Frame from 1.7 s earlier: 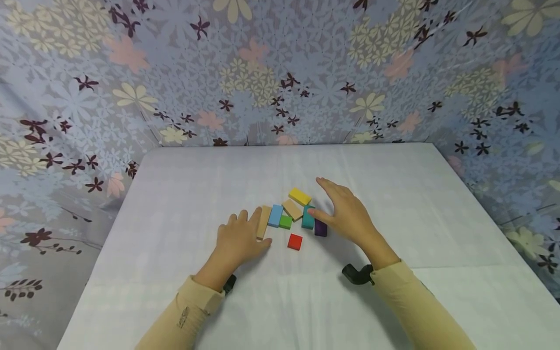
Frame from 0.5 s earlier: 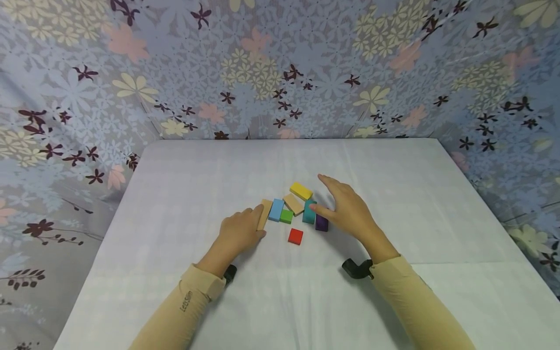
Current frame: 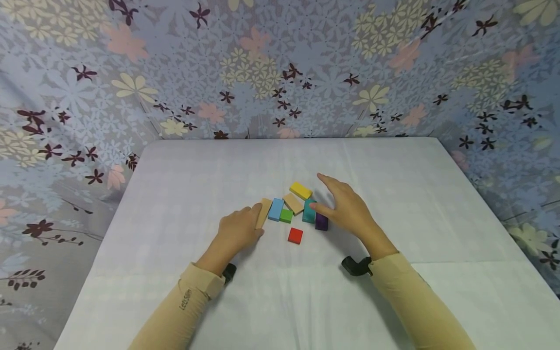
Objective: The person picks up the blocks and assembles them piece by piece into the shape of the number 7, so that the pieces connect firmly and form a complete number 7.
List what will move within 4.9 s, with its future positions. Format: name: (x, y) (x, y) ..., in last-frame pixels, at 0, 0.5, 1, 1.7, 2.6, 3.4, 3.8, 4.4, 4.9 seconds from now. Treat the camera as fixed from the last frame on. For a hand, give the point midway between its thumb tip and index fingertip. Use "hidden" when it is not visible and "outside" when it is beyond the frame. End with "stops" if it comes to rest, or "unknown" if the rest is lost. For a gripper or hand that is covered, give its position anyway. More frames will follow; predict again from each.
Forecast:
long plain wooden block: (263, 214) (260, 210) (259, 209) (259, 208) (259, 209) (281, 213) (318, 226) (343, 231) (344, 236)
left hand: (269, 217) (264, 216) (260, 216) (259, 218) (261, 222) (286, 235) (322, 248) (356, 255) (361, 262)
right hand: (321, 190) (320, 187) (318, 186) (317, 186) (309, 189) (335, 186) (350, 185) (362, 183) (362, 183)

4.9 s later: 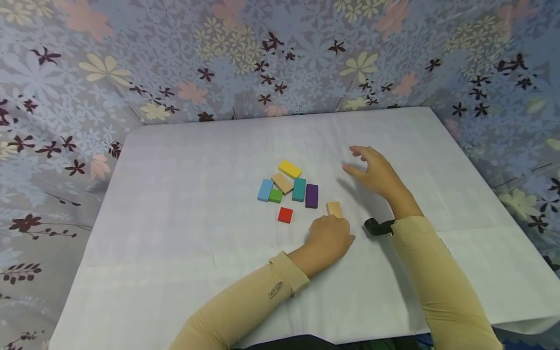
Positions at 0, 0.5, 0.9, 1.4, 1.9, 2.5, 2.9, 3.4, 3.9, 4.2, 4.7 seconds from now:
purple block: (312, 195) (312, 195) (312, 195) (312, 195) (312, 195) (312, 196) (312, 196) (318, 190) (317, 188) (320, 187) (326, 185)
left hand: (352, 237) (337, 233) (287, 226) (251, 202) (237, 201) stops
right hand: (352, 158) (352, 158) (345, 164) (326, 183) (318, 195) (318, 194) (317, 194) (327, 191) (326, 192) (329, 192) (335, 191)

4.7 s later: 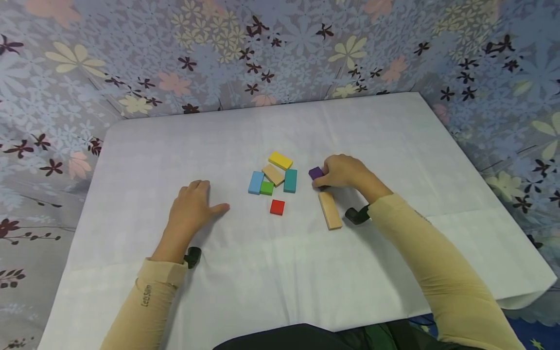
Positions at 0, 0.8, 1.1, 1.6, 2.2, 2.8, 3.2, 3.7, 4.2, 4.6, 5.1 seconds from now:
yellow block: (280, 160) (280, 160) (280, 160) (280, 160) (280, 160) (280, 160) (280, 160) (279, 160) (298, 157) (310, 158) (316, 159)
light blue block: (255, 182) (255, 182) (255, 182) (255, 182) (255, 182) (255, 182) (255, 182) (256, 182) (252, 184) (247, 187) (244, 187)
right hand: (327, 181) (331, 186) (331, 188) (330, 188) (329, 166) (301, 162) (294, 166) (291, 163) (309, 162) (321, 166) (327, 167)

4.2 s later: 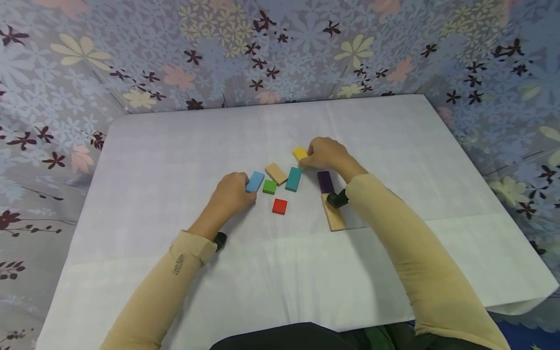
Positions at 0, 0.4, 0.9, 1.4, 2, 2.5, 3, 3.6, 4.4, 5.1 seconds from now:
yellow block: (301, 156) (313, 157) (319, 158) stops
light blue block: (255, 182) (250, 184) (247, 185) (247, 184) (247, 183) (247, 183) (245, 182) (244, 179) (246, 159) (292, 139)
left hand: (258, 190) (253, 191) (251, 191) (250, 191) (250, 191) (250, 191) (248, 189) (250, 188) (247, 166) (291, 142)
right hand: (312, 162) (324, 165) (330, 166) (331, 168) (328, 168) (332, 158) (335, 151) (342, 150) (368, 153) (380, 157)

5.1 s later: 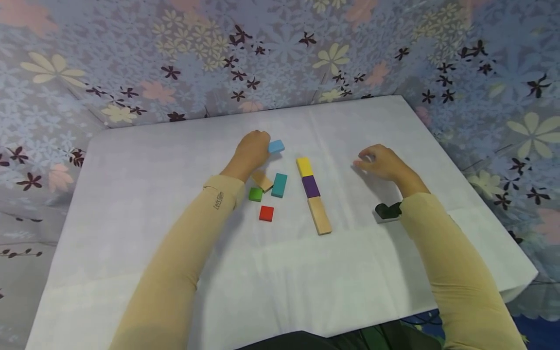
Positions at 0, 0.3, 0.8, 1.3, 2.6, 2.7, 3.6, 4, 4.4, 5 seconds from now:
light blue block: (276, 147) (289, 150) (297, 153) stops
short plain wooden block: (263, 181) (263, 181) (263, 181) (263, 181) (263, 182) (263, 183) (265, 173) (270, 162) (274, 157) (277, 157)
left hand: (275, 150) (288, 151) (298, 156) (293, 151) (271, 181) (270, 182) (269, 176) (274, 165) (278, 162) (281, 161)

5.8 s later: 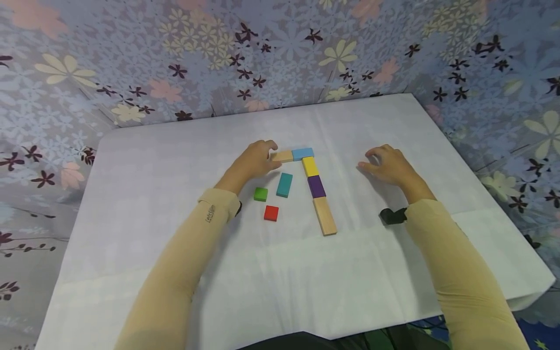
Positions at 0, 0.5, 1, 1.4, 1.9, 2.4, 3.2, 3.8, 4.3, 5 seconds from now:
teal block: (284, 185) (284, 185) (286, 182) (288, 181) (270, 165) (256, 164) (261, 161) stops
left hand: (288, 157) (294, 181) (295, 185) (290, 187) (275, 170) (262, 165) (266, 162) (269, 161) (269, 161) (273, 167)

